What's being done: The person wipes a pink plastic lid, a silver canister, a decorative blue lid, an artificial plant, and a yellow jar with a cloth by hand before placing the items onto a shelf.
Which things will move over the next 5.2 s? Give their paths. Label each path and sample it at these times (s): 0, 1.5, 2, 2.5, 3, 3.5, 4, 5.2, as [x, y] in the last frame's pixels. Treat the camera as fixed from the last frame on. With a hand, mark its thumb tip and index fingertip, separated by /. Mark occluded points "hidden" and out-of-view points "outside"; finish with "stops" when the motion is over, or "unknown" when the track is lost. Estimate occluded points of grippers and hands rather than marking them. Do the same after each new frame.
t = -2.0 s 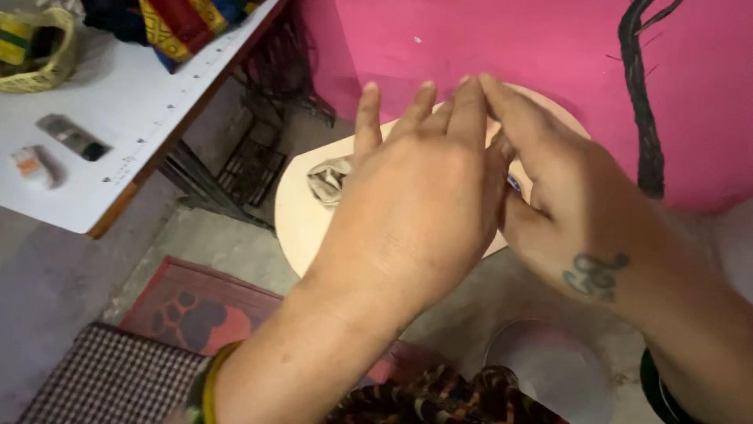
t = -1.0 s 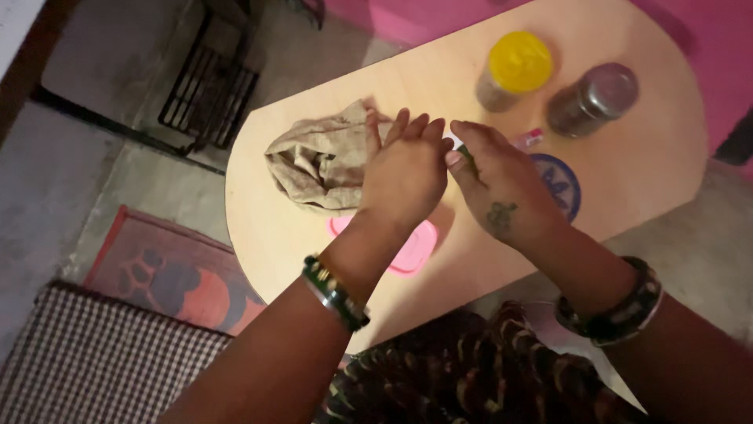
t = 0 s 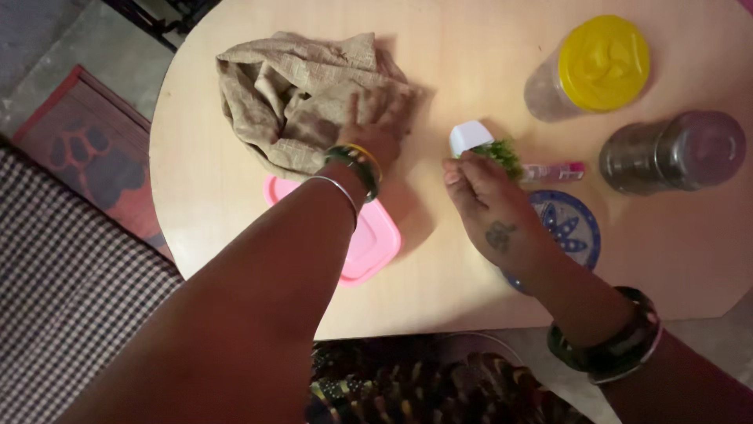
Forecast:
beige cloth: [308, 100] outside outside hidden hidden hidden hidden hidden
pink-lidded plastic container: [359, 233] [335, 195] [344, 184] [338, 130] hidden hidden hidden hidden
left hand: [400, 137]/[417, 90] [345, 226]/[324, 231] [354, 199]/[340, 213] [357, 171]/[344, 204] unknown
right hand: [449, 178]/[449, 172] [447, 182]/[443, 170] [448, 210]/[436, 191] [387, 228]/[394, 105] unknown

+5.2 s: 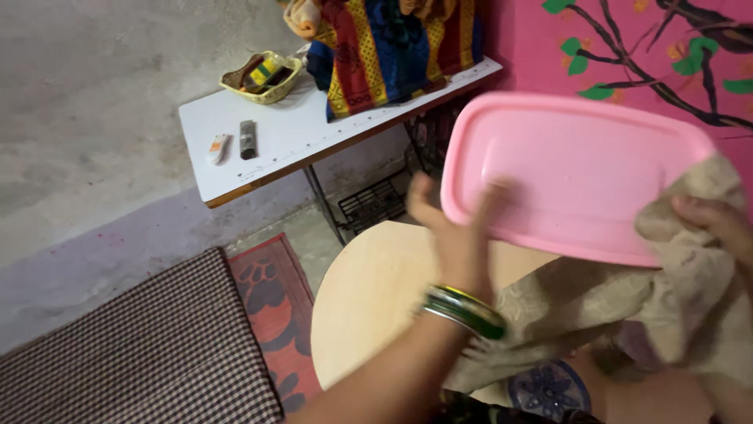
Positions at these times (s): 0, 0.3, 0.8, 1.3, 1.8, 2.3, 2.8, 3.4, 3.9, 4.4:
beige cloth: [671, 277] [685, 259] [565, 330] [633, 252] [639, 255] [663, 225] [598, 275] [548, 281] [544, 272] [635, 263]
pink-lidded plastic container: [576, 179] [558, 232] [536, 179] [572, 276] [575, 256] [570, 253] [540, 211] [588, 224] [591, 218] [554, 294]
left hand: [495, 185]/[425, 177] [502, 199]/[504, 183] [482, 187]/[480, 169] [547, 250]/[548, 227] [557, 243]/[559, 222] [551, 238]/[549, 212] [525, 232]/[521, 207] [533, 237]/[531, 220] [527, 236]/[526, 221] [504, 261]/[515, 250]
right hand: [683, 176]/[667, 172] [694, 173]/[680, 171] [590, 280]/[595, 271] [653, 186]/[680, 164] [664, 187]/[665, 167] [706, 137]/outside [626, 196]/[653, 144] [562, 281]/[549, 226] [562, 291]/[552, 252] [663, 247]/[661, 227]

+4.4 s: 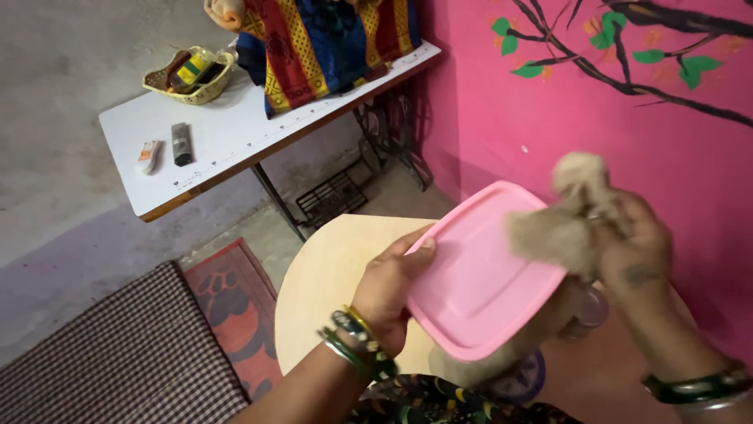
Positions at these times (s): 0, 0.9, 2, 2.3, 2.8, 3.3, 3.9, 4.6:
beige cloth: [562, 230] [603, 247] [542, 285] [538, 261] [598, 255] [565, 296] [569, 301] [572, 229]
pink-lidded plastic container: [485, 271] [521, 227] [530, 193] [538, 163] [535, 229] [494, 234] [499, 220] [517, 234]
left hand: [434, 244]/[447, 231] [474, 208]/[443, 227] [524, 227]/[505, 209] [504, 230]/[491, 225] [520, 222]/[488, 212] [502, 296]/[505, 270] [532, 255]/[432, 180] [532, 212]/[534, 173]
right hand: [585, 211]/[583, 192] [621, 219]/[576, 216] [526, 257]/[548, 232] [570, 224]/[595, 198] [579, 228]/[549, 222] [566, 241]/[543, 243] [573, 232]/[550, 231] [558, 286]/[556, 262]

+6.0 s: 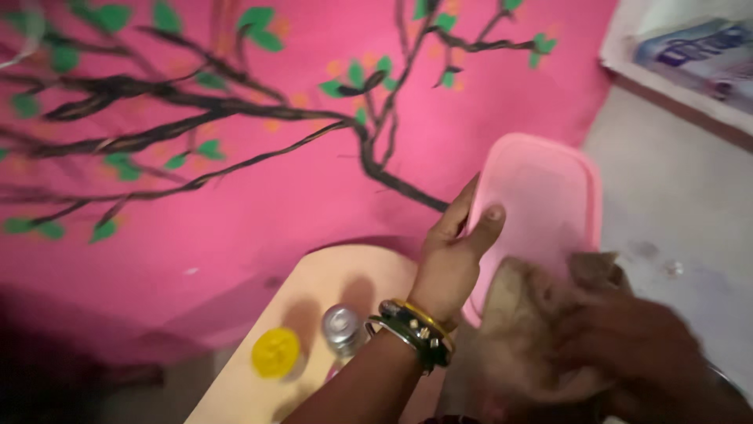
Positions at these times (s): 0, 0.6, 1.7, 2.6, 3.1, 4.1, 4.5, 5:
beige cloth: [529, 336] outside outside outside outside [469, 229] [401, 306] [343, 362]
pink-lidded plastic container: [535, 218] outside outside outside outside hidden hidden hidden
left hand: [500, 207]/[492, 166] outside outside outside outside [435, 218]/[432, 208] [360, 294]/[354, 297] [293, 367]/[274, 356]
right hand: [567, 365]/[560, 346] outside outside outside outside [466, 233]/[430, 213] [377, 294]/[352, 284] [309, 356]/[290, 334]

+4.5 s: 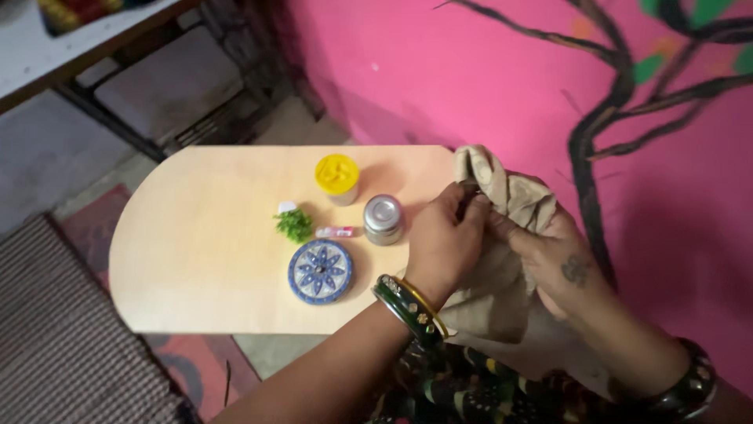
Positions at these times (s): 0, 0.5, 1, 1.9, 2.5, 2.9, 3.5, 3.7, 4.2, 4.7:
beige cloth: [500, 247] [420, 233] [419, 237] [378, 210] [358, 223] [379, 183] [391, 193] [374, 232] [418, 153] [388, 106]
silver steel canister: [384, 219] [384, 219] [384, 219] [353, 181] [262, 156] [258, 166] [285, 148] [288, 143] [280, 165] [290, 234]
left hand: [484, 200]/[478, 199] [392, 196]/[390, 176] [395, 228]/[382, 198] [377, 192]/[338, 157] [256, 151]/[155, 73] [201, 138]/[190, 118] [147, 129]/[237, 99] [124, 131]/[197, 88] [217, 134]/[267, 100] [236, 208]/[297, 140]
right hand: [496, 215]/[488, 186] [407, 202]/[413, 177] [414, 211]/[404, 186] [383, 187]/[372, 164] [353, 131]/[317, 114] [373, 188]/[368, 160] [404, 123]/[360, 105] [385, 116]/[350, 117] [427, 168]/[408, 154] [411, 113]/[385, 98]

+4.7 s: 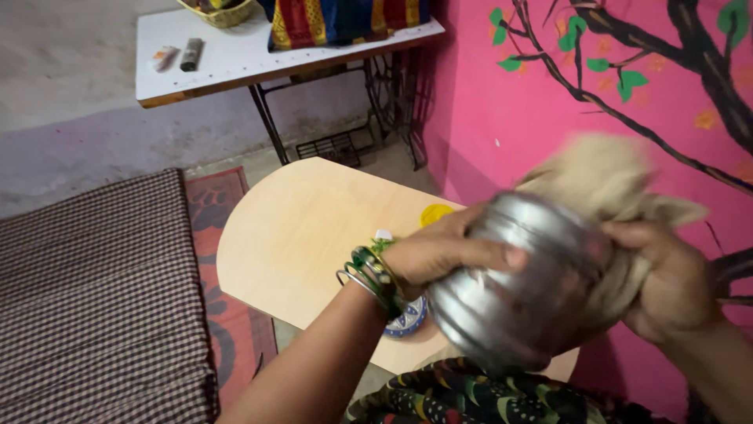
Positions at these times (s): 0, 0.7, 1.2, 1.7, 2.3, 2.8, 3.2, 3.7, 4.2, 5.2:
beige cloth: [600, 206] [588, 275] [556, 253] [573, 358] [567, 258] [624, 236] [577, 221] [515, 204] [567, 258] [604, 297]
silver steel canister: [518, 280] [538, 250] [525, 246] [572, 259] [510, 219] [529, 201] [518, 208] [476, 164] [509, 165] [544, 206]
left hand: [525, 252]/[526, 210] [564, 304]/[488, 182] [546, 276]/[493, 198] [592, 252]/[511, 163] [526, 186]/[456, 167] [475, 145]/[534, 152] [501, 166]/[459, 151] [458, 139]/[428, 126] [464, 136]/[420, 113] [526, 199]/[532, 168]
right hand: [624, 219]/[598, 199] [577, 206]/[555, 210] [546, 211]/[527, 211] [629, 228]/[584, 225] [572, 285]/[579, 237] [590, 270]/[645, 217] [608, 220]/[586, 188] [552, 234]/[578, 168] [624, 150]/[563, 143] [611, 135]/[570, 146]

